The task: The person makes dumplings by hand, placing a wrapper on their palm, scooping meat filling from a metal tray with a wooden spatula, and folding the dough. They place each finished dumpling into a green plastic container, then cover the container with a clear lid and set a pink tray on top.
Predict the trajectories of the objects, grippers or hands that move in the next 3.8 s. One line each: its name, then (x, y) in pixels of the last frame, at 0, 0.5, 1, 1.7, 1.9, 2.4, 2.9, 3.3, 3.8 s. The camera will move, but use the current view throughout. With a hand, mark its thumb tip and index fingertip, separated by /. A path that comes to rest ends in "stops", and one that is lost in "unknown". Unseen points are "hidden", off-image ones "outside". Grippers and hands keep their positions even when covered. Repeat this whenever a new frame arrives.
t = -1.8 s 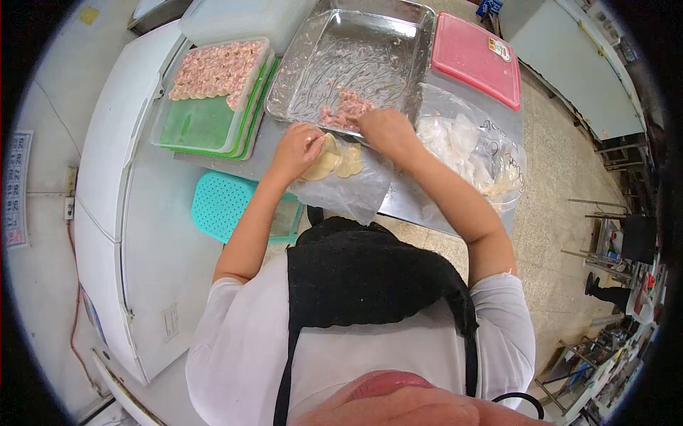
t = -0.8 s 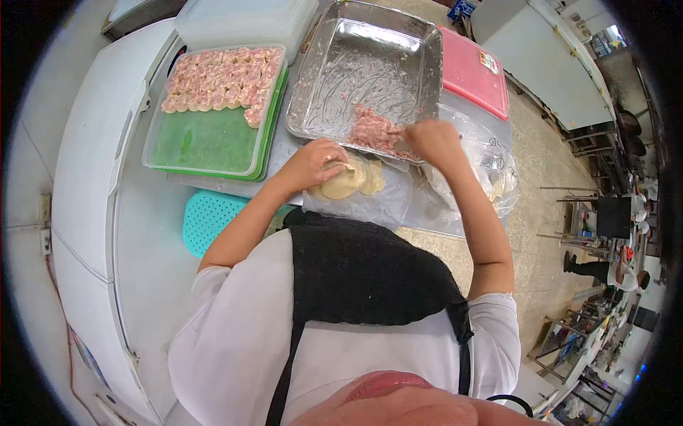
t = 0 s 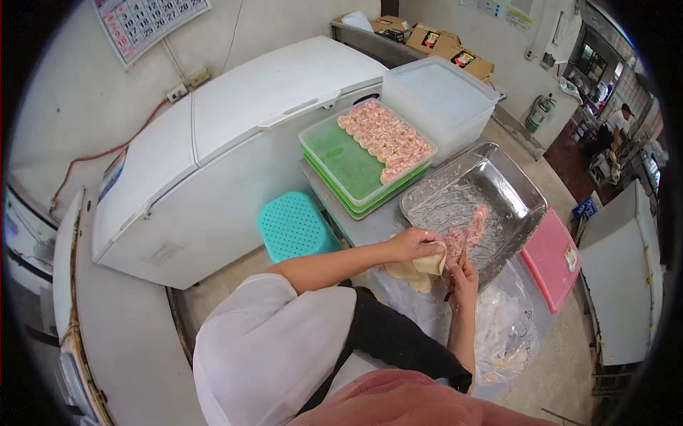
flat spatula: (464, 253) (462, 265) (465, 261) (449, 261) (448, 263) (441, 274) (474, 260) (470, 258) (480, 237)
round dumpling wrapper: (429, 261) (435, 271) (432, 268) (419, 264) (429, 257) (434, 207) (440, 202) (411, 261) (454, 222)
left hand: (440, 246)/(441, 246) (443, 256)/(442, 249) (441, 268)/(444, 258) (423, 255)/(426, 255) (429, 240)/(430, 241) (440, 194)/(446, 198) (444, 193)/(446, 196) (417, 262)/(425, 261) (456, 192)/(469, 211)
right hand: (451, 260)/(449, 256) (452, 270)/(452, 273) (452, 267)/(451, 274) (437, 265)/(434, 270) (436, 269)/(433, 276) (430, 280)/(435, 290) (473, 265)/(473, 269) (475, 262)/(479, 266) (482, 247)/(477, 248)

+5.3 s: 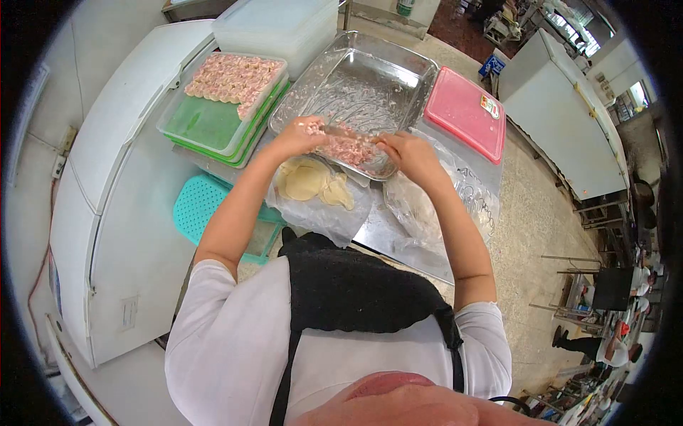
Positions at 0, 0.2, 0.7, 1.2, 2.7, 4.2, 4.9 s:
flat spatula: (357, 135) (351, 140) (336, 134) (258, 111) (354, 159) (342, 154) (310, 141)
round dumpling wrapper: (315, 129) (315, 135) (312, 123) (249, 102) (237, 111) stops
round dumpling wrapper: hidden hidden hidden hidden (297, 176) (287, 94) (285, 93)
left hand: (331, 141)/(325, 135) (326, 144)/(320, 136) (321, 136)/(322, 122) (251, 122)/(264, 101) (292, 180)/(300, 169) (284, 89)/(287, 84) (279, 88)/(281, 81)
right hand: (377, 150)/(374, 145) (368, 156)/(368, 149) (363, 147)/(362, 141) (272, 126)/(281, 119) (369, 158)/(380, 164) (355, 153)/(358, 155) (323, 146)/(326, 147)

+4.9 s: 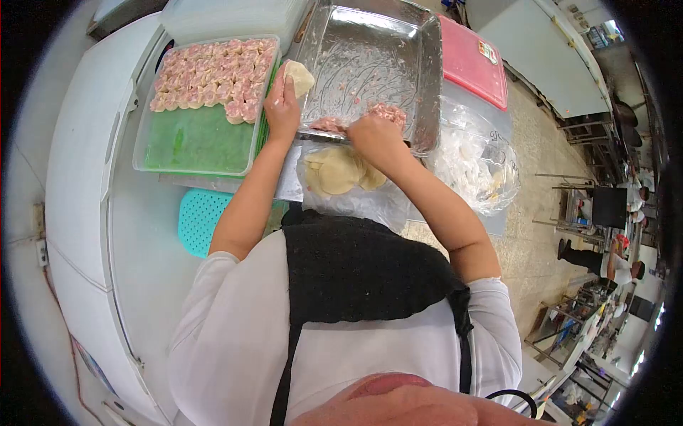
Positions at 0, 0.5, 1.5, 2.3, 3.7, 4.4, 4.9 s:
flat spatula: (341, 129) (379, 103) (386, 107) (418, 117) (443, 104) (432, 113) (383, 111)
round dumpling wrapper: (298, 79) (315, 91) (337, 94) (381, 107) (392, 106) (368, 91) (346, 86)
left hand: (290, 74)/(287, 63) (302, 80)/(308, 73) (308, 63)/(342, 70) (401, 123)/(408, 96) (406, 127)/(398, 89) (384, 114)/(386, 81) (353, 102)/(363, 44)
right hand: (360, 133)/(361, 132) (399, 109)/(394, 112) (410, 119)/(409, 112) (443, 127)/(432, 121) (464, 122)/(458, 114) (446, 126)/(434, 130) (394, 128)/(396, 128)

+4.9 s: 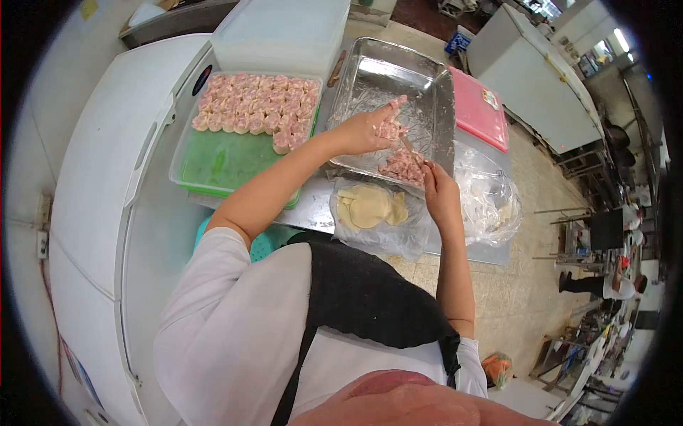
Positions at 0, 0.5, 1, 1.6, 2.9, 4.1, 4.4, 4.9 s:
flat spatula: (414, 152) (419, 148) (429, 149) (463, 149) (441, 149) (405, 156) (427, 177) (432, 176)
round dumpling wrapper: (388, 129) (392, 124) (392, 136) (419, 134) (261, 135) (267, 142) stops
round dumpling wrapper: hidden hidden hidden hidden hidden (380, 214) (396, 206) (401, 202)
left hand: (394, 143)/(404, 95) (403, 143)/(410, 114) (412, 150)/(405, 140) (439, 151)/(434, 121) (269, 143)/(260, 115) (397, 191)/(397, 167) (404, 211)/(404, 202) (411, 200)/(409, 195)
right hand: (424, 166)/(424, 167) (435, 167)/(427, 170) (449, 163)/(448, 154) (480, 165)/(471, 156) (447, 167)/(438, 160) (424, 161)/(429, 166) (431, 174)/(435, 177) (442, 172)/(442, 173)

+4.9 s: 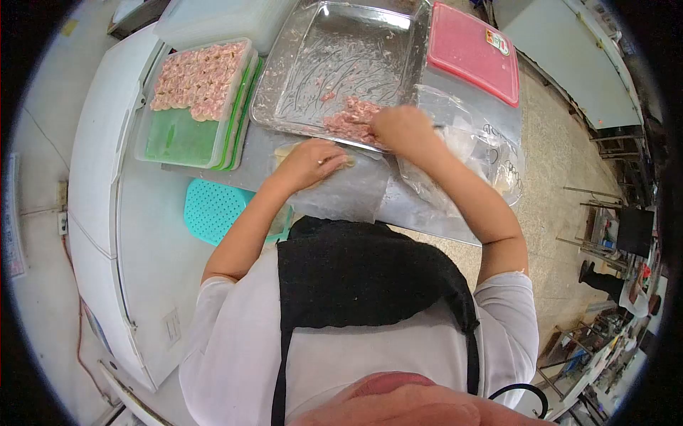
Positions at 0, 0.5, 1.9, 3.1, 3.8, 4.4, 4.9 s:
flat spatula: (371, 130) (354, 112) (374, 131) (370, 118) (356, 131) (349, 75) (342, 132)
round dumpling wrapper: (327, 163) (309, 163) (304, 170) stops
left hand: (341, 160)/(343, 154) (326, 167)/(322, 157) (326, 156)/(331, 147) (306, 157)/(299, 154) (322, 154)/(328, 149) (310, 158)/(325, 150) (317, 155)/(331, 149)
right hand: (385, 125)/(388, 126) (369, 110)/(375, 114) (380, 128)/(386, 128) (380, 116)/(386, 117) (366, 132)/(371, 131) (365, 78)/(368, 78) (355, 131)/(362, 131)

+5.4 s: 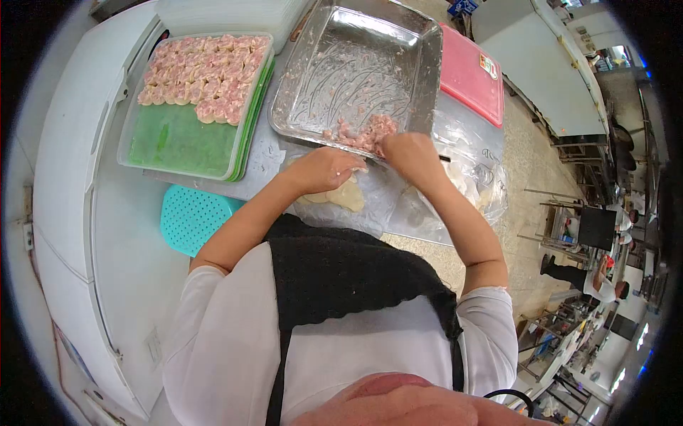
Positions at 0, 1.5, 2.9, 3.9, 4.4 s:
flat spatula: (376, 146) (362, 123) (427, 144) (367, 133) (302, 134)
round dumpling wrapper: (333, 183) (337, 101) (386, 135) (316, 123) (173, 115)
left hand: (347, 170)/(363, 163) (306, 69)/(339, 79) (399, 149)/(401, 122) (335, 146)/(330, 112) (179, 132)/(174, 100)
right hand: (392, 146)/(397, 147) (392, 144)/(390, 130) (451, 154)/(440, 138) (400, 152)/(398, 134) (320, 161)/(321, 143)

